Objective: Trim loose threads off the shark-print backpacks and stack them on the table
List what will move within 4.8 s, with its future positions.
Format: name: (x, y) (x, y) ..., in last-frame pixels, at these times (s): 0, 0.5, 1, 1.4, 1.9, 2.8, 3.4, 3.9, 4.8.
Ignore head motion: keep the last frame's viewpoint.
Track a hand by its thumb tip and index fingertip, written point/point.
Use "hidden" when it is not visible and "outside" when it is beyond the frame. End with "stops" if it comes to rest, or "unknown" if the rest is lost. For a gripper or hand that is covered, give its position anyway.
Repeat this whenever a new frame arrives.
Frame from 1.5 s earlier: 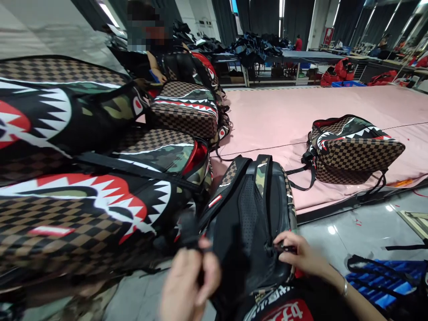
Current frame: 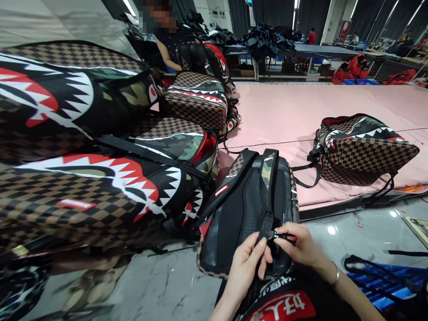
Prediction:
red-handled thread snips: (282, 236) (284, 217) (282, 229) (282, 234) (283, 234) (282, 237) (288, 236) (299, 227) (304, 227)
left hand: (267, 241)/(269, 242) (271, 240)/(278, 236) (262, 240)/(262, 229) (265, 243)/(266, 234) (265, 242)/(266, 232) (266, 242)/(267, 233) (266, 240)/(269, 232) (251, 231)/(256, 237) (207, 224)/(207, 221)
right hand: (278, 244)/(276, 239) (274, 223)/(278, 226) (282, 236)/(281, 226) (283, 243)/(278, 234) (284, 243)/(280, 236) (282, 245)/(279, 238) (286, 240)/(284, 239) (297, 230)/(296, 229) (302, 229)/(302, 226)

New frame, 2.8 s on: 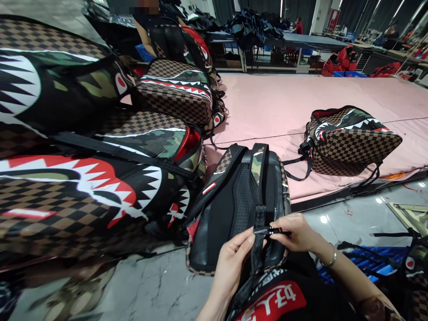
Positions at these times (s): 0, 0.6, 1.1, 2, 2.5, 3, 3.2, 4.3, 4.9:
shark-print checkered backpack: (239, 207) (237, 212) (240, 214) (242, 215) (238, 217) (245, 206) (248, 200) (241, 190) (240, 190)
red-handled thread snips: (273, 231) (278, 230) (290, 220) (295, 219) (296, 219) (289, 177) (283, 169) (290, 167) (282, 166)
left hand: (256, 238)/(258, 228) (256, 236)/(259, 228) (241, 228)/(246, 234) (194, 224)/(195, 221) (156, 228)/(165, 231) (210, 193)/(208, 185) (250, 186)/(253, 182) (276, 164)/(273, 162) (274, 161)/(271, 160)
right hand: (273, 239)/(270, 232) (277, 234)/(274, 233) (288, 223)/(287, 222) (293, 221)/(293, 218) (295, 213)/(294, 213) (285, 174)/(284, 174) (281, 169)/(282, 170) (289, 168)/(290, 167) (283, 169)/(283, 166)

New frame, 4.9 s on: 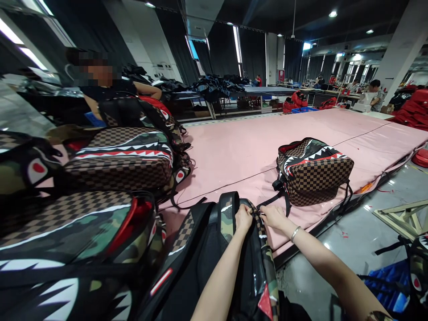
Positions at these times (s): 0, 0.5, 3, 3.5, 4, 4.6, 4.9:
shark-print checkered backpack: (215, 260) (214, 261) (198, 235) (189, 239) (204, 239) (212, 235) (214, 235)
red-handled thread snips: (261, 213) (255, 208) (273, 255) (264, 256) (278, 237) (245, 224) (245, 219)
right hand: (262, 216)/(262, 213) (260, 212)/(258, 210) (259, 256)/(270, 260) (259, 257)/(259, 258) (268, 238)/(272, 239) (242, 231)/(244, 226) (243, 224)/(247, 222)

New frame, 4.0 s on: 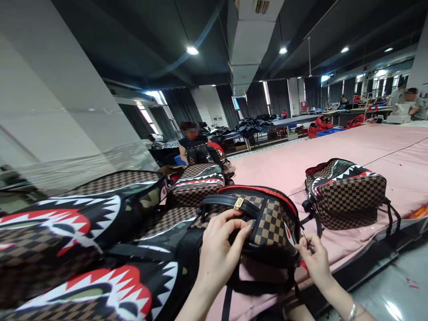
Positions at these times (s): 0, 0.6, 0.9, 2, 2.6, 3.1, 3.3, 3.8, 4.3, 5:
shark-print checkered backpack: (253, 234) (259, 227) (260, 227) (266, 229) (264, 229) (264, 231) (265, 232) stops
red-handled thread snips: (308, 244) (279, 223) (279, 220) (300, 188) (281, 191) (275, 200) (276, 199) (278, 200) (277, 201) (276, 198)
left hand: (246, 227)/(246, 230) (255, 214)/(254, 220) (256, 214)/(255, 220) (256, 223)/(238, 201) (258, 222)/(258, 223) (249, 205)/(255, 206) (249, 205)/(254, 205) (223, 195)/(228, 206) (261, 198)/(259, 202) (255, 197)/(257, 203)
right hand: (298, 245)/(302, 246) (277, 228)/(278, 225) (277, 223)/(280, 222) (295, 186)/(293, 181) (282, 198)/(280, 188) (274, 204)/(274, 201) (275, 203)/(275, 202) (277, 204)/(278, 203) (276, 205)/(277, 201) (272, 202)/(272, 199)

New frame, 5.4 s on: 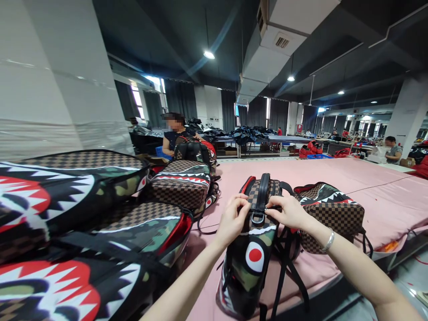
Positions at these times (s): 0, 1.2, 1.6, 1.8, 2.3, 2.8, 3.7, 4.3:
shark-print checkered backpack: (254, 244) (255, 242) (256, 243) (259, 241) (258, 235) (243, 247) (257, 285) (255, 285)
red-handled thread snips: (270, 209) (258, 209) (256, 208) (278, 195) (285, 245) (224, 284) outside outside
left hand: (249, 204)/(248, 210) (239, 203)/(240, 205) (238, 202)/(239, 205) (222, 207)/(228, 213) (246, 251)/(241, 242) (218, 289)/(223, 272) outside outside
right hand: (267, 211)/(266, 211) (257, 210)/(257, 209) (256, 208)/(257, 208) (275, 196)/(275, 196) (277, 243)/(278, 229) (223, 288)/(220, 252) outside outside

